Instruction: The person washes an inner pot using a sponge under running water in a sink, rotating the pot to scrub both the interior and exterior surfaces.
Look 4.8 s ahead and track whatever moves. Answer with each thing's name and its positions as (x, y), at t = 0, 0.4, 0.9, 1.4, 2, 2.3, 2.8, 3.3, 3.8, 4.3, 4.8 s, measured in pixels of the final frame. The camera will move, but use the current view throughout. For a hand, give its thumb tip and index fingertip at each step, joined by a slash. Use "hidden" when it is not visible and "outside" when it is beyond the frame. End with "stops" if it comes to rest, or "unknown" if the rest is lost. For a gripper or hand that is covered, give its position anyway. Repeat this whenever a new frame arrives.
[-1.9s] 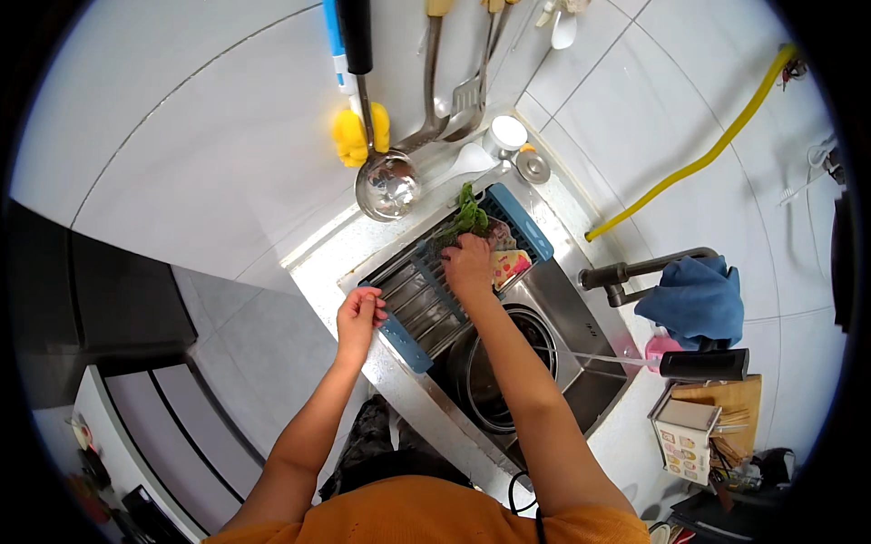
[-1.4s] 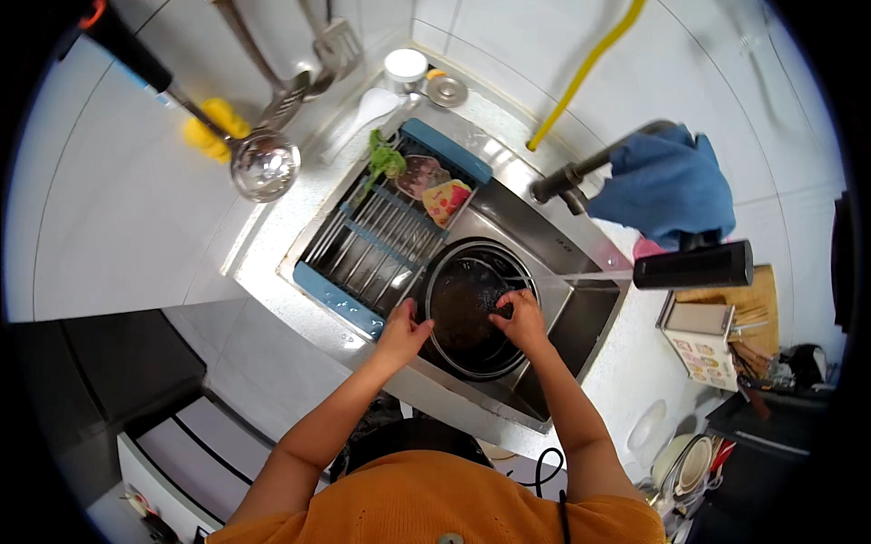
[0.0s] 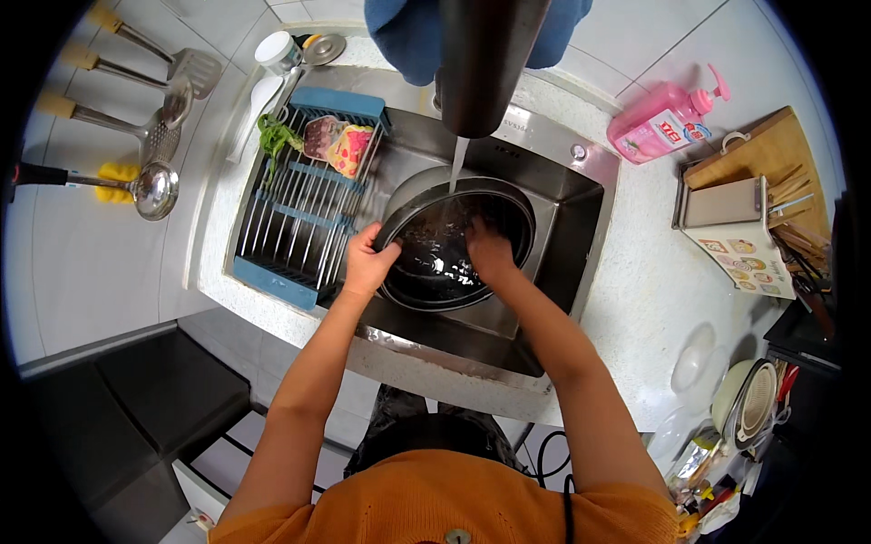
black inner cooker pot: (456, 242) (444, 234) stops
dark scouring sponge: (479, 220) (398, 265) (396, 269) (395, 266) (466, 249) (401, 273) (436, 261) (409, 280) (444, 260) (404, 276) (482, 271)
left hand: (399, 241)/(394, 243) (355, 218)/(364, 240) (366, 220)/(364, 244) (370, 219)/(365, 245) (373, 220)/(368, 246) (374, 221)/(369, 247) (373, 219)/(368, 245) (376, 220)/(373, 244) (374, 220)/(372, 245) (367, 217)/(370, 244) (374, 219)/(374, 247)
right hand: (471, 246)/(473, 237) (395, 248)/(396, 248) (388, 252)/(394, 253) (386, 260)/(389, 254) (450, 273)/(453, 267) (395, 270)/(397, 267) (417, 278)/(423, 270) (409, 279)/(412, 274) (431, 278)/(433, 272) (405, 276)/(410, 270) (487, 281)/(482, 274)

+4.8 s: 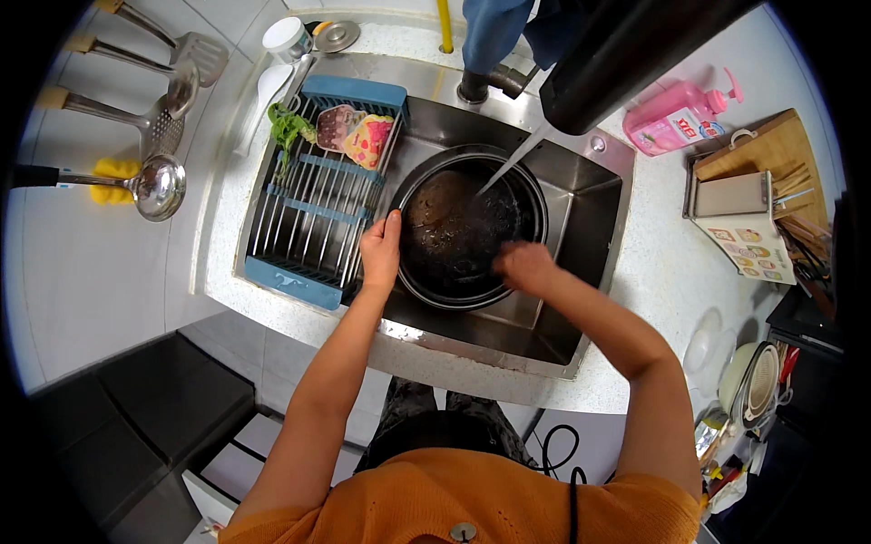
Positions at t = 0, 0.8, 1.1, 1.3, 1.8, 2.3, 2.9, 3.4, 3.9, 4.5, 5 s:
dark scouring sponge: (502, 262) (498, 251) (475, 263) (473, 267) (420, 277) (430, 274) (427, 274) (495, 209) (434, 277) (457, 276) (493, 235)
left hand: (395, 212)/(395, 241) (417, 220)/(417, 233) (428, 205)/(411, 207) (415, 252)/(403, 252) (409, 240)/(408, 246) (404, 235)/(404, 246) (410, 236)/(405, 248) (406, 235)/(403, 248) (403, 235)/(399, 249) (412, 240)/(404, 252) (403, 236)/(402, 242)
right hand: (507, 272)/(502, 265) (488, 273)/(490, 268) (476, 264)/(476, 256) (475, 273)/(475, 261) (411, 270)/(413, 267) (425, 279)/(428, 272) (426, 275)/(431, 271) (485, 237)/(485, 237) (429, 277)/(432, 275) (461, 275)/(463, 272) (469, 260)/(471, 254)

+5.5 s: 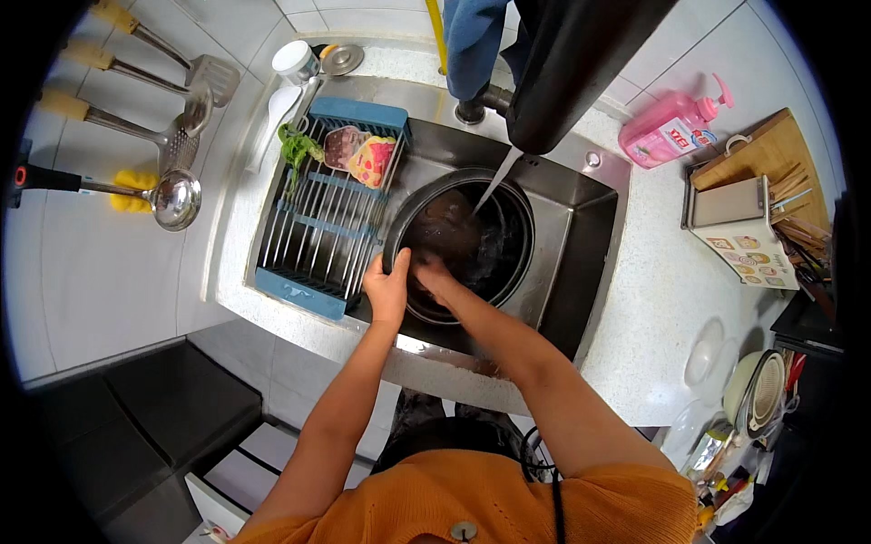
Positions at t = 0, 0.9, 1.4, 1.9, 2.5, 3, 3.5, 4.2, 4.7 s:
black inner cooker pot: (460, 245) (463, 251) (463, 226) (459, 239) (459, 249) stops
dark scouring sponge: (421, 272) (497, 286) (496, 272) (467, 300) (453, 282) (484, 257) (469, 268) (479, 262) (488, 230)
left hand: (406, 249)/(406, 257) (379, 244)/(387, 273) (412, 249)/(405, 252) (407, 264)/(404, 261) (403, 257)/(399, 269) stops
right hand: (413, 263)/(413, 258) (504, 309)/(498, 297) (503, 294)/(497, 282) (458, 313)/(460, 294) (440, 284)/(446, 279) (467, 285)/(472, 275) (455, 291)/(460, 281) (471, 275)/(475, 276) (484, 253)/(486, 248)

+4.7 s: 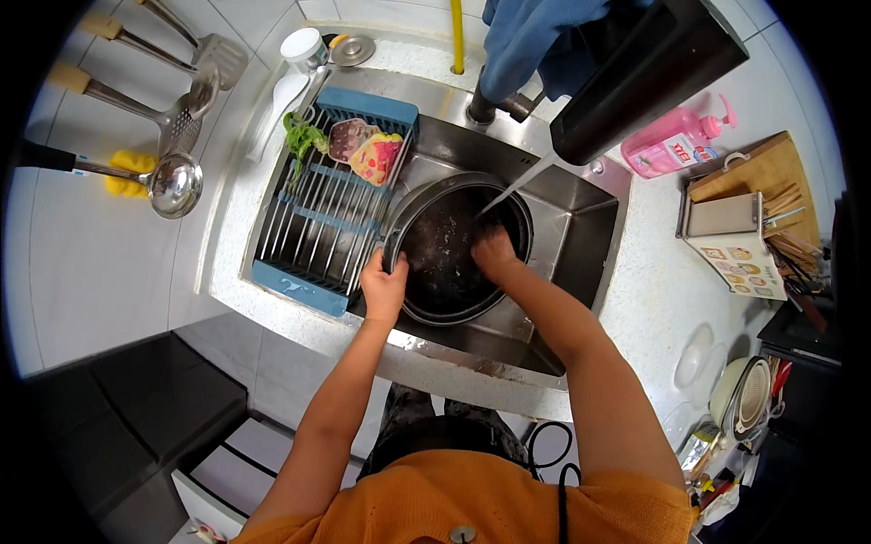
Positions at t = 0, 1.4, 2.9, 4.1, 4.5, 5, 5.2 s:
dark scouring sponge: (485, 230) (473, 273) (484, 236) (415, 290) (462, 263) (462, 266) (421, 280)
right hand: (480, 253)/(482, 248) (466, 289)/(466, 282) (478, 262)/(479, 256) (401, 282)/(402, 283) (445, 286)/(450, 277) (448, 285)/(454, 281) (417, 285)/(418, 280)

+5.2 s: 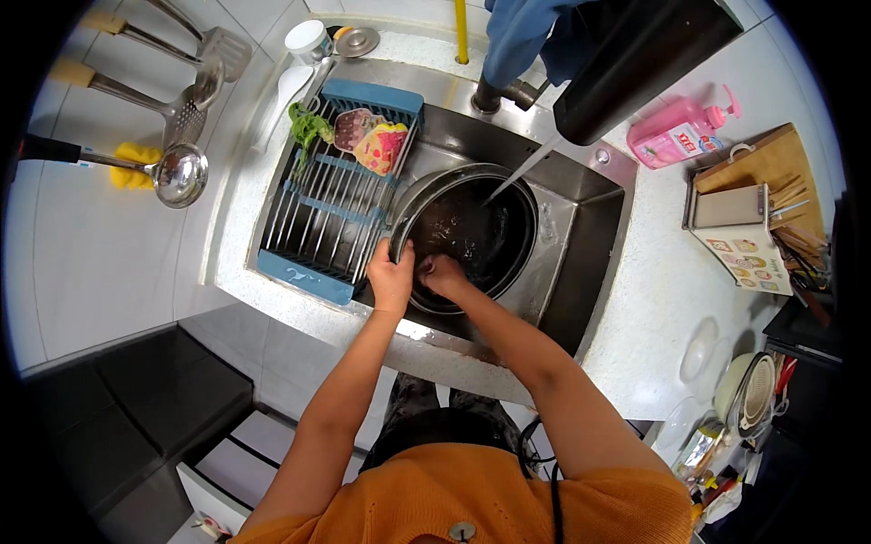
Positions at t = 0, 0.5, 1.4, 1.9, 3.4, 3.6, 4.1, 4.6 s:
black inner cooker pot: (464, 237) (463, 238) (464, 235) (462, 236) (459, 222) (469, 214) (451, 236) (453, 231)
dark scouring sponge: (427, 271) (451, 266) (493, 223) (433, 276) (516, 237) (520, 237) (467, 279) (478, 246)
left hand: (410, 242)/(402, 249) (408, 242)/(400, 246) (408, 240)/(400, 247) (408, 241)/(400, 248) (445, 286)/(426, 276) (454, 282)/(440, 270) (432, 253)/(421, 238) (420, 260)/(416, 262)
right hand: (423, 276)/(424, 271) (438, 273)/(441, 271) (485, 248)/(486, 245) (430, 277)/(432, 275) (512, 252)/(511, 242) (512, 254)/(511, 242) (464, 288)/(464, 271) (475, 260)/(477, 247)

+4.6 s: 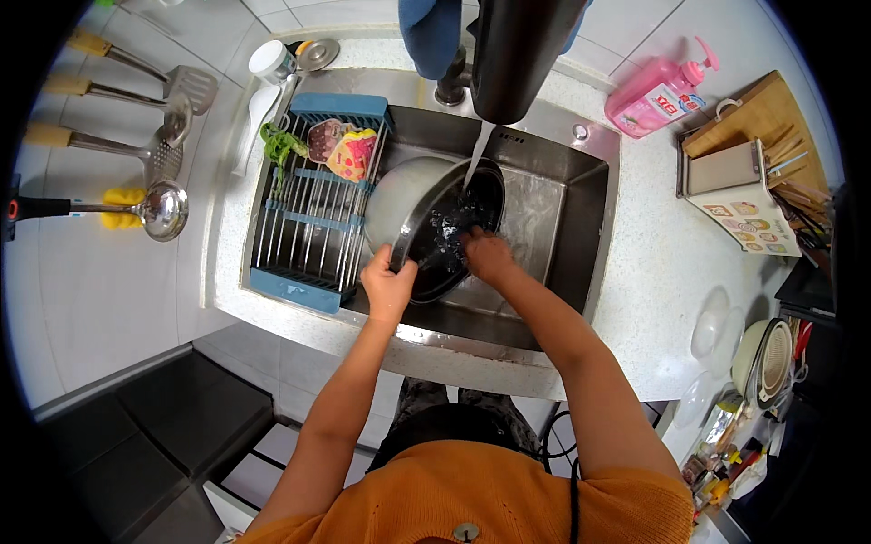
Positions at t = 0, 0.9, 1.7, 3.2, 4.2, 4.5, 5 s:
black inner cooker pot: (435, 227) (452, 235) stops
dark scouring sponge: (468, 238) (417, 278) (485, 216) (445, 270) (426, 275) (489, 214) (419, 255)
right hand: (467, 253)/(468, 240) (404, 269)/(406, 271) (480, 247)/(481, 241) (449, 276)/(450, 271) (425, 275)/(432, 272) (488, 239)/(488, 236) (402, 255)/(405, 255)

